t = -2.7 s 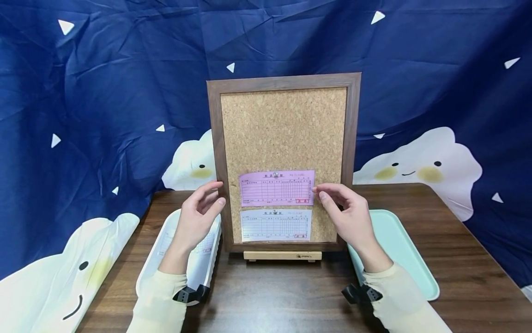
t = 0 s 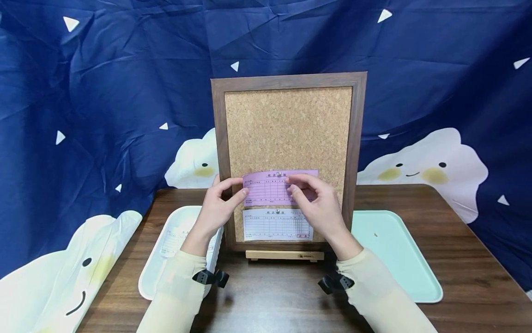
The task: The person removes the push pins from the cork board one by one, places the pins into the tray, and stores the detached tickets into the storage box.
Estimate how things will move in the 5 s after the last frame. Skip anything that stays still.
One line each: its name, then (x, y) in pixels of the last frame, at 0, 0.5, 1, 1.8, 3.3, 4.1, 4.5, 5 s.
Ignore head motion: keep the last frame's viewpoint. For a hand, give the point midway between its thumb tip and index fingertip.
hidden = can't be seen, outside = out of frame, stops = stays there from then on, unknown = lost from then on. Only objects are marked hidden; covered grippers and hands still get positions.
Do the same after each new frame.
right hand: (296, 184) (290, 180) (287, 179) (285, 176) (285, 176) stops

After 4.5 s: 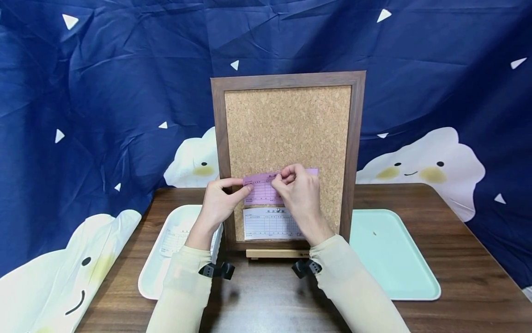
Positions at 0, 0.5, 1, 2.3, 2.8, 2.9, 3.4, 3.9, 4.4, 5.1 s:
pink paper ticket: (276, 188) (278, 187) (278, 187) (279, 188) (278, 188) (275, 188) (270, 186) (264, 184) (257, 181) (250, 180)
small push pin: (278, 174) (281, 174) (284, 175) (286, 179) (289, 179) (290, 179) (295, 178) (298, 178) (306, 179) (315, 181)
left hand: (256, 186) (257, 185) (256, 185) (255, 186) (253, 185) (251, 185) (245, 181) (238, 180) (232, 178) (225, 179)
right hand: (287, 177) (288, 178) (290, 179) (293, 180) (296, 179) (297, 179) (303, 179) (307, 180) (315, 180) (325, 182)

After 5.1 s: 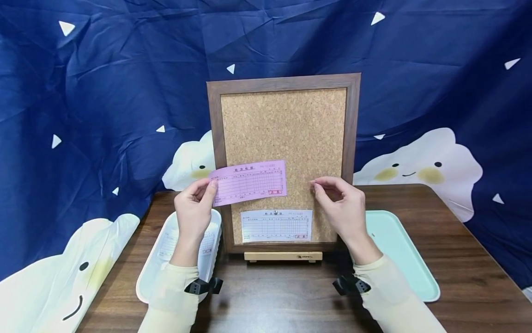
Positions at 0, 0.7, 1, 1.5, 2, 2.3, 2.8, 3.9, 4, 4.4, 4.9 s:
pink paper ticket: (248, 182) (243, 187) (237, 188) (231, 192) (224, 195) (220, 195) (216, 199) (204, 210) (202, 210) (195, 219) (187, 227)
small push pin: (312, 183) (321, 185) (326, 188) (333, 189) (344, 194) (351, 196) (361, 204) (370, 217) (370, 217) (374, 219) (379, 226)
left hand: (222, 182) (214, 185) (211, 187) (205, 190) (198, 192) (194, 193) (189, 197) (177, 206) (175, 208) (168, 214) (159, 222)
right hand: (321, 184) (330, 186) (335, 188) (343, 191) (354, 195) (361, 197) (370, 205) (379, 217) (379, 218) (382, 220) (386, 225)

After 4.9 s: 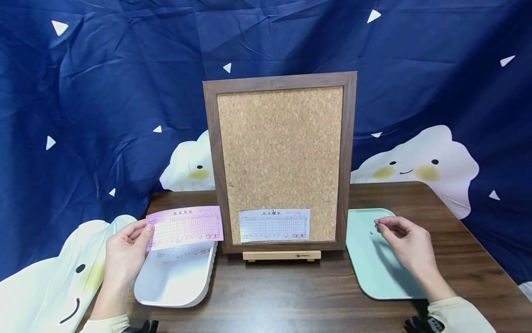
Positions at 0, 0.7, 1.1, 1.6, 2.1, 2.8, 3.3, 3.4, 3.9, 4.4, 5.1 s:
pink paper ticket: (185, 228) (173, 239) (168, 246) (174, 254) (176, 254) (181, 261) stops
small push pin: (377, 224) (378, 232) (377, 236) (377, 240) (372, 249) stops
left hand: (157, 223) (146, 233) (145, 239) (154, 244) (158, 245) (157, 241) (161, 232) (164, 232) (176, 227) (191, 225) (204, 224)
right hand: (384, 223) (386, 232) (385, 235) (384, 238) (385, 240) (387, 236) (389, 229) (388, 228) (380, 225) (369, 222) (355, 218)

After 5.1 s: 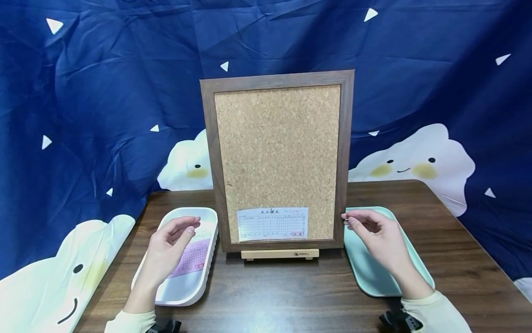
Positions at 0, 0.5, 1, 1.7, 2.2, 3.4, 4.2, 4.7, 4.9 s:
left hand: (202, 223) (212, 221) (218, 220) (227, 220) (234, 218) (245, 220) (251, 221) stops
right hand: (353, 217) (341, 215) (330, 216) (319, 215) (312, 214) (301, 212) (294, 214) (291, 213) (288, 213)

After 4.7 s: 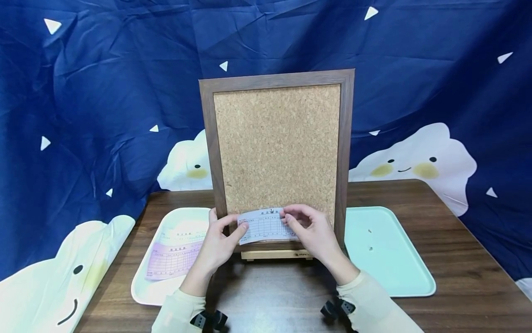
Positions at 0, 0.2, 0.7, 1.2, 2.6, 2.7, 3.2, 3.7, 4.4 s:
right hand: (291, 214) (288, 213) (282, 215) stops

